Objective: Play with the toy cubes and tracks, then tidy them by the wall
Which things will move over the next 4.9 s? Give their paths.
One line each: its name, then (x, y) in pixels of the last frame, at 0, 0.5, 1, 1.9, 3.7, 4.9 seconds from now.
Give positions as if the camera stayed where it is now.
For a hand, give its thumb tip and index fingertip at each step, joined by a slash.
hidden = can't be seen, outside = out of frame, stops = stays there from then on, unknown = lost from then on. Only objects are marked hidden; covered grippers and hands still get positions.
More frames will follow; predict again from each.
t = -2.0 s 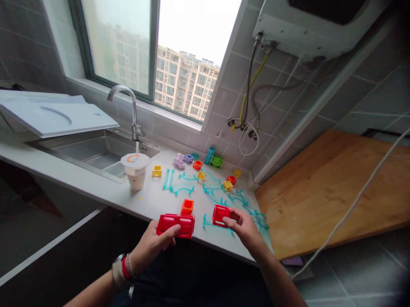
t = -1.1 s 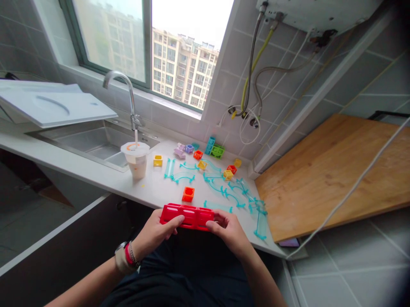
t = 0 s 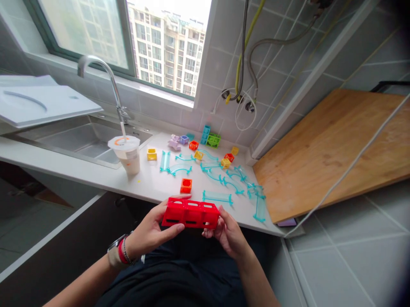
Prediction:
red two-cube block: (183, 213) (188, 211) (210, 198) (198, 118) (200, 130) (203, 130)
red toy cube: (210, 216) (214, 217) (229, 207) (199, 132) (200, 139) (203, 140)
left hand: (183, 226)/(190, 211) (191, 221)/(194, 209) (207, 212)/(214, 190) (201, 123)/(196, 118) (201, 132)/(199, 131) (203, 133)/(201, 132)
right hand: (220, 207)/(205, 219) (216, 234)/(209, 227) (232, 217)/(224, 214) (240, 200)/(234, 199) unknown

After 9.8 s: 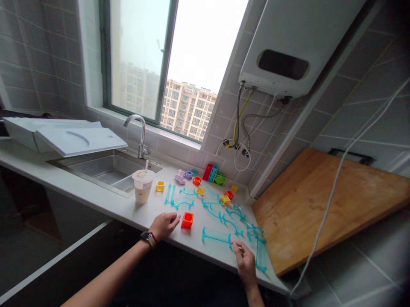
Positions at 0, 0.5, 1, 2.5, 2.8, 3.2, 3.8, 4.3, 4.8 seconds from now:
orange toy cube: (187, 221) (187, 221) (189, 221) (200, 274) (203, 268) (234, 244) (243, 233) (245, 229) (242, 229)
left hand: (180, 217)/(172, 226) (181, 216)/(176, 221) (188, 225)/(189, 225) (201, 286)/(205, 256) (199, 277)/(204, 245) (192, 232)/(194, 227) (202, 207)/(200, 207) (198, 181)/(198, 177) (199, 180)/(198, 177)

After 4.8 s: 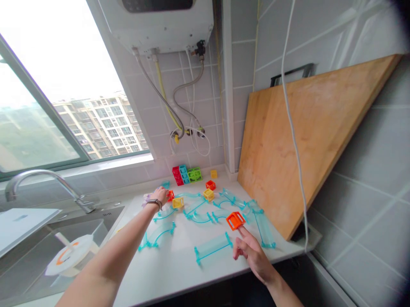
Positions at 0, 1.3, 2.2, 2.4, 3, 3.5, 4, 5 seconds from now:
orange toy cube: (236, 221) (201, 296) (200, 294) (200, 294) (200, 293) (202, 296) (202, 291) (213, 276)
orange toy cube: (170, 195) (183, 280) (179, 287) (180, 288) (180, 287) (180, 288) (180, 287) (194, 267)
left hand: (171, 195)/(169, 191) (177, 284)/(179, 285) (188, 289)/(192, 276) (189, 287)/(192, 276) (190, 283)/(193, 277) (192, 291)/(190, 279) (195, 294)/(190, 278) (205, 283)/(201, 262)
right hand: (237, 237)/(233, 223) outside/(195, 302) outside/(193, 305) outside/(194, 305) outside/(193, 301) outside/(193, 303) outside/(195, 296) outside/(207, 280)

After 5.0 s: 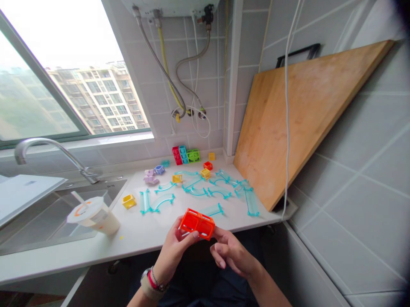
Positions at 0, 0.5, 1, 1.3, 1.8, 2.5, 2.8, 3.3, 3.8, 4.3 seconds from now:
orange toy cube: (206, 227) (209, 225) (212, 224) (221, 211) (236, 191) (232, 193) (230, 195) (211, 254) (204, 272) (205, 272)
orange toy cube: (190, 221) (194, 218) (198, 217) (210, 201) (229, 183) (224, 185) (222, 187) (190, 250) (183, 265) (184, 267)
orange toy cube: (208, 165) (208, 165) (208, 165) (208, 165) (208, 165) (205, 156) (195, 174) (167, 248) (162, 262) (164, 264)
left hand: (199, 231)/(196, 219) (202, 229)/(202, 218) (206, 226)/(206, 216) (207, 214)/(200, 197) (207, 162)/(205, 160) (208, 159)/(207, 153) (195, 181)/(191, 171) (160, 248)/(164, 234) (154, 264)/(160, 244) (158, 266)/(161, 253)
right hand: (215, 248)/(201, 229) (215, 248)/(203, 228) (223, 245)/(208, 227) (226, 229)/(216, 214) (238, 197)/(233, 196) (233, 199)/(227, 196) (233, 203)/(227, 201) (225, 266)/(205, 261) (217, 300)/(198, 275) (214, 296)/(201, 268)

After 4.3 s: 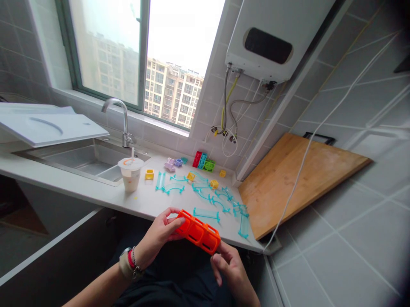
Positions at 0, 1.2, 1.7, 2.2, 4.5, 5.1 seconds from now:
orange toy cube: (211, 240) (200, 241) (201, 242) (196, 236) (189, 250) (194, 182)
orange toy cube: (197, 231) (184, 224) (186, 229) (187, 224) (185, 237) (192, 173)
orange toy cube: (183, 223) (171, 215) (170, 219) (175, 213) (177, 221) (191, 161)
left hand: (187, 219)/(183, 215) (179, 212)/(183, 216) (179, 212)/(184, 217) (183, 224)/(183, 216) (189, 250)/(191, 237) (194, 175)/(192, 170)
right hand: (214, 256)/(203, 242) (193, 275)/(192, 244) (190, 274)/(193, 241) (185, 272)/(189, 236) (191, 250)/(191, 236) (218, 222)/(218, 214)

